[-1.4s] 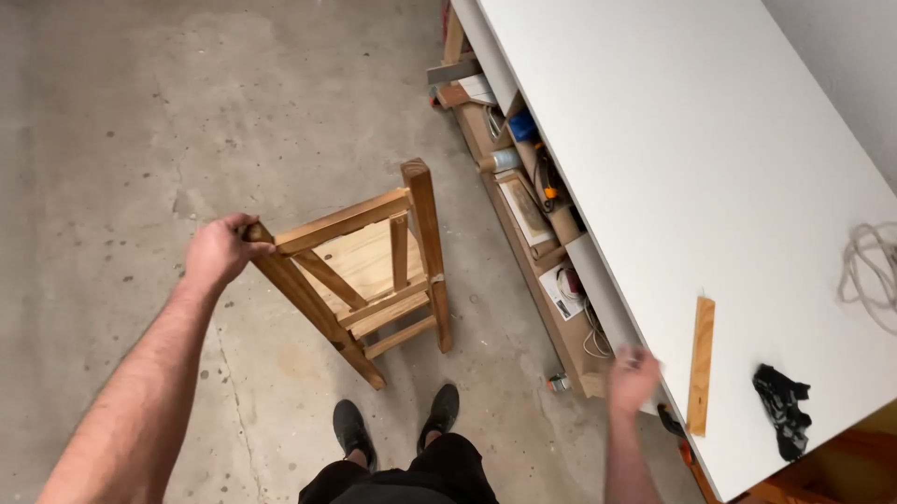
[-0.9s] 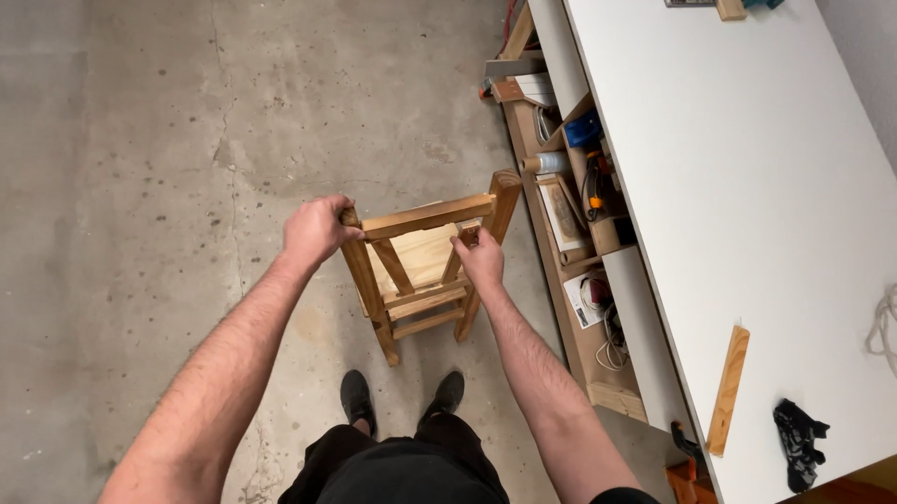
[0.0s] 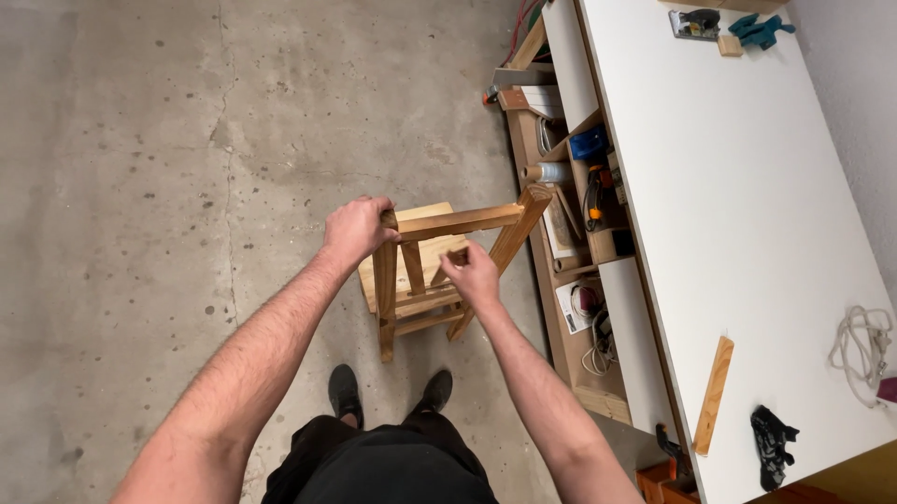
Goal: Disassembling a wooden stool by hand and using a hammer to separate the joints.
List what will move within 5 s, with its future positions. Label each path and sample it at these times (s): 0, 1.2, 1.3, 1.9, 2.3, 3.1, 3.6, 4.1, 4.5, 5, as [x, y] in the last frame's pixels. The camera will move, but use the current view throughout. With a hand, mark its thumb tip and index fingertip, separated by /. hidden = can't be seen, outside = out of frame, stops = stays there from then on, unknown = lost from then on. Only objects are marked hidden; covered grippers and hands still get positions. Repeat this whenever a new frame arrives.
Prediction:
wooden chair with plywood seat: [418, 269] [443, 252] [446, 247] [459, 263] [432, 261] [433, 263] [448, 273] [461, 276] [462, 279] [448, 284]
flat wooden slat: [446, 269] [713, 366] [709, 361] [706, 374] stops
flat wooden slat: [412, 267] [412, 267] [412, 267] [418, 257] [415, 246] [452, 307] stops
thick grooved wooden rail: [460, 221] [460, 221] [460, 221] [460, 221] [460, 221] [460, 221] [484, 241] [624, 280] stops
left hand: [395, 238]/[392, 210] [368, 205]/[359, 174] [378, 208]/[363, 179] [392, 234]/[386, 201] [393, 226]/[388, 196] [391, 221]/[387, 191] [400, 259]/[395, 228] [435, 299]/[437, 275] [446, 352]/[451, 330] [397, 365]/[399, 344]
right hand: [442, 258]/[459, 253] [691, 422]/[693, 404] [679, 424]/[691, 404] [404, 272]/[416, 245] [397, 245]/[411, 239] [486, 254]/[488, 248] [460, 238]/[447, 252] [529, 211]/[543, 221] [559, 303]/[568, 313] [528, 333]/[531, 344]

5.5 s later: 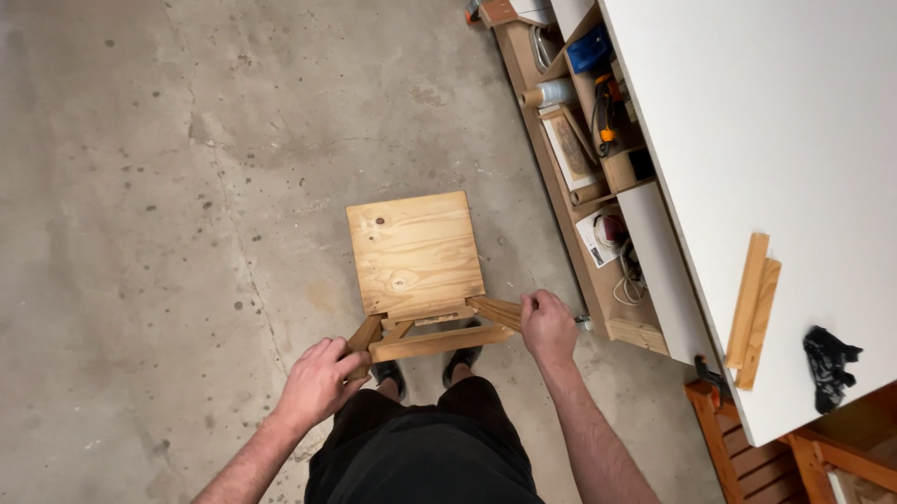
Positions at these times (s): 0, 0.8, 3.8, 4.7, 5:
wooden chair with plywood seat: [418, 269] [404, 257] hidden [423, 308] [430, 265]
left hand: [365, 384]/[363, 363] [389, 339]/[370, 352] outside [388, 303]/[356, 287] [380, 228]/[343, 208]
right hand: [525, 301]/[531, 312] [496, 285]/[506, 295] outside outside [514, 454]/[513, 466]

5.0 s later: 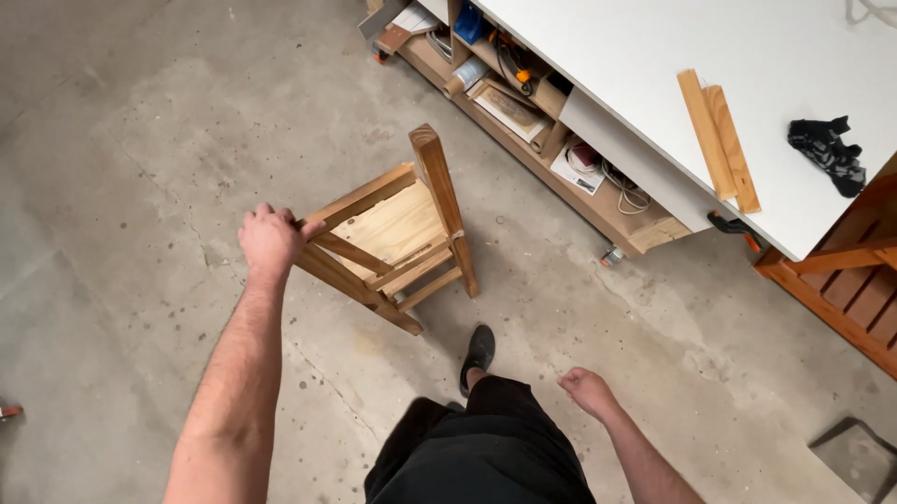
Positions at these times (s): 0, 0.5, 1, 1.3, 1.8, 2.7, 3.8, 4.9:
wooden chair with plywood seat: [390, 238] [363, 207] [347, 190] [337, 194] [345, 196] [356, 183] stops
flat wooden slat: [350, 253] [350, 253] [350, 253] [350, 253] [350, 253] [323, 226] [323, 225] [317, 216]
thick grooved wooden rail: [359, 200] [359, 200] [359, 200] [321, 153] [302, 124] [312, 138] stops
left hand: [325, 222]/[292, 224] [289, 172]/[260, 174] [265, 170]/[255, 169] [272, 181]/[261, 179] [272, 179]/[263, 176] [275, 180]/[266, 176] [280, 185]/[270, 183] [291, 180]/[272, 187]
right hand: [559, 378]/[564, 390] [474, 307]/[479, 311] [386, 271]/[389, 277] [333, 133]/[354, 156] [288, 104]/[324, 119] [290, 204]/[300, 188] [292, 207]/[310, 191] [284, 204]/[298, 216]

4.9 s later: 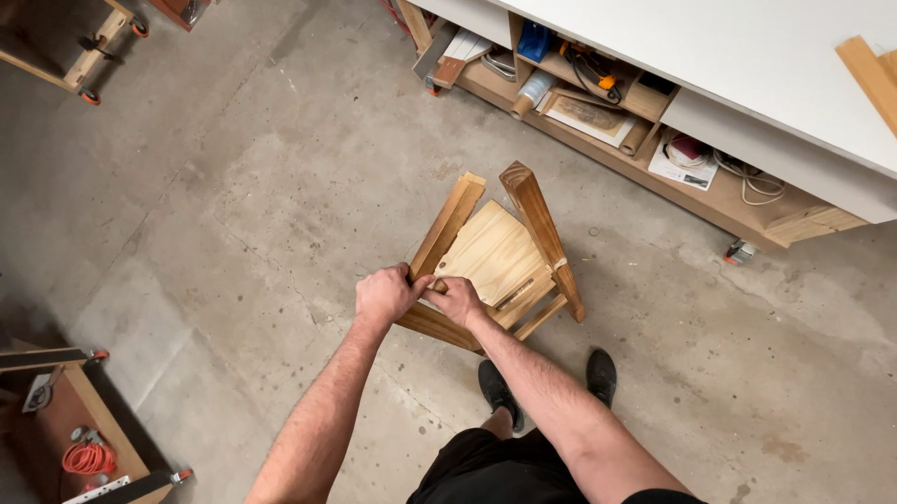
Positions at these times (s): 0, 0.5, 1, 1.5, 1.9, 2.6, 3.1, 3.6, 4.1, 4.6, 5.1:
wooden chair with plywood seat: [493, 260] [495, 259] [484, 279] [511, 274] [531, 278] [495, 298] [493, 273] [511, 276] [530, 274] [519, 274] [500, 296]
flat wooden slat: [444, 291] [451, 293] [535, 282] outside [874, 123] stops
thick grooved wooden rail: [447, 227] [448, 223] [453, 225] [453, 235] [462, 249] [481, 266] [488, 304] [745, 304] [808, 104] [821, 105] [821, 105]
left hand: [432, 276]/[409, 281] [432, 274]/[411, 280] [435, 277]/[416, 280] [447, 277]/[415, 299] [462, 286]/[428, 309] [457, 304]/[438, 318] [436, 284]/[428, 317] [451, 329]/[429, 340] [473, 355]/[458, 365] [450, 308]/[446, 326] [437, 307]/[443, 322]
right hand: [420, 294]/[435, 303] [436, 304]/[439, 291] [537, 257]/[552, 259] outside [880, 192]/[876, 192] [488, 289]/[477, 272] [510, 316]/[497, 297] [728, 312]/[753, 287] [794, 115]/[827, 93] [597, 297]/[593, 302] [446, 348]/[443, 342]

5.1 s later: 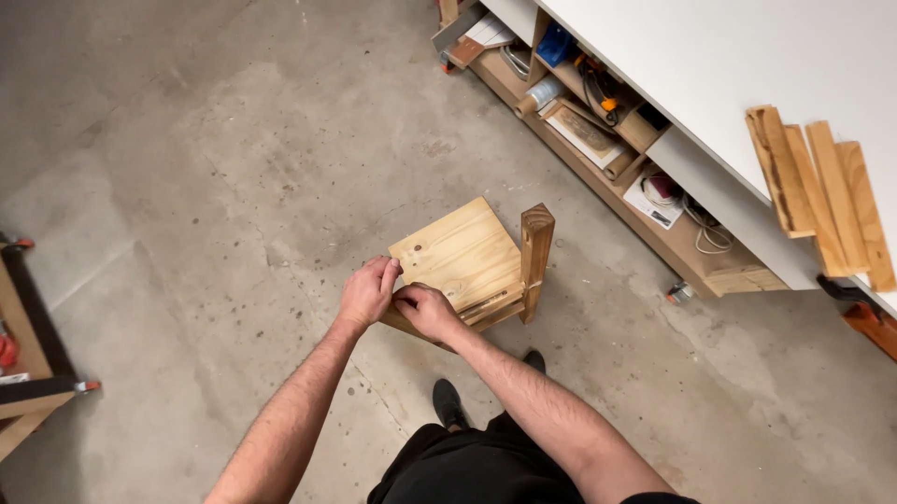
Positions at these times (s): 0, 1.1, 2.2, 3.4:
wooden chair with plywood seat: [460, 266] [434, 268] [459, 247] [469, 283]
left hand: [397, 260]/[399, 277] [376, 217]/[361, 246] [373, 222]/[365, 242] [602, 312]/[600, 295]
right hand: [395, 304]/[394, 299] outside/[620, 489] [498, 191]/[514, 171] [598, 262]/[617, 274]

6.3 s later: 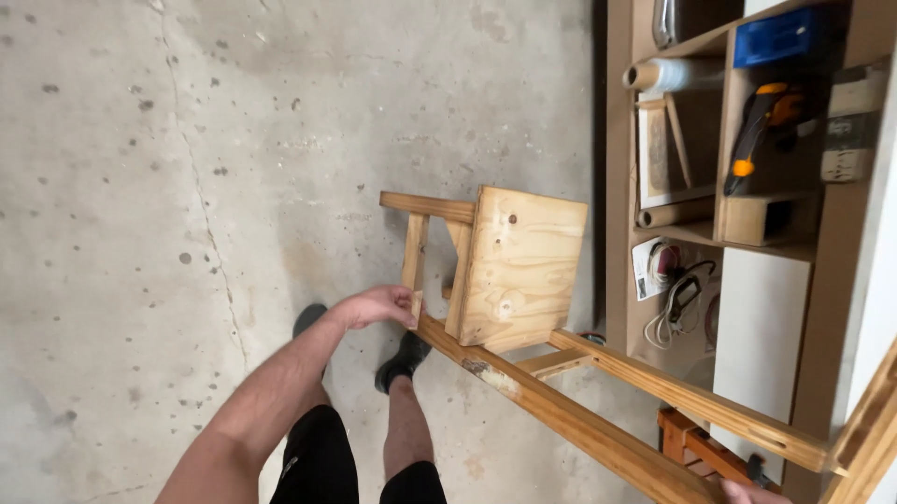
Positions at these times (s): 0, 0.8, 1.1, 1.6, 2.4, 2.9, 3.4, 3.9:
wooden chair with plywood seat: [516, 280] [470, 259] [466, 272] [456, 272] [456, 272] [456, 272] [458, 281] [451, 278]
triangular wooden corner block: [415, 308] outside outside outside outside outside outside outside
left hand: [421, 326]/[423, 305] outside outside outside outside outside outside/[425, 495] [415, 490]/[407, 481]
right hand: [690, 473]/[690, 471] outside outside outside outside outside outside [666, 502]/[677, 480]

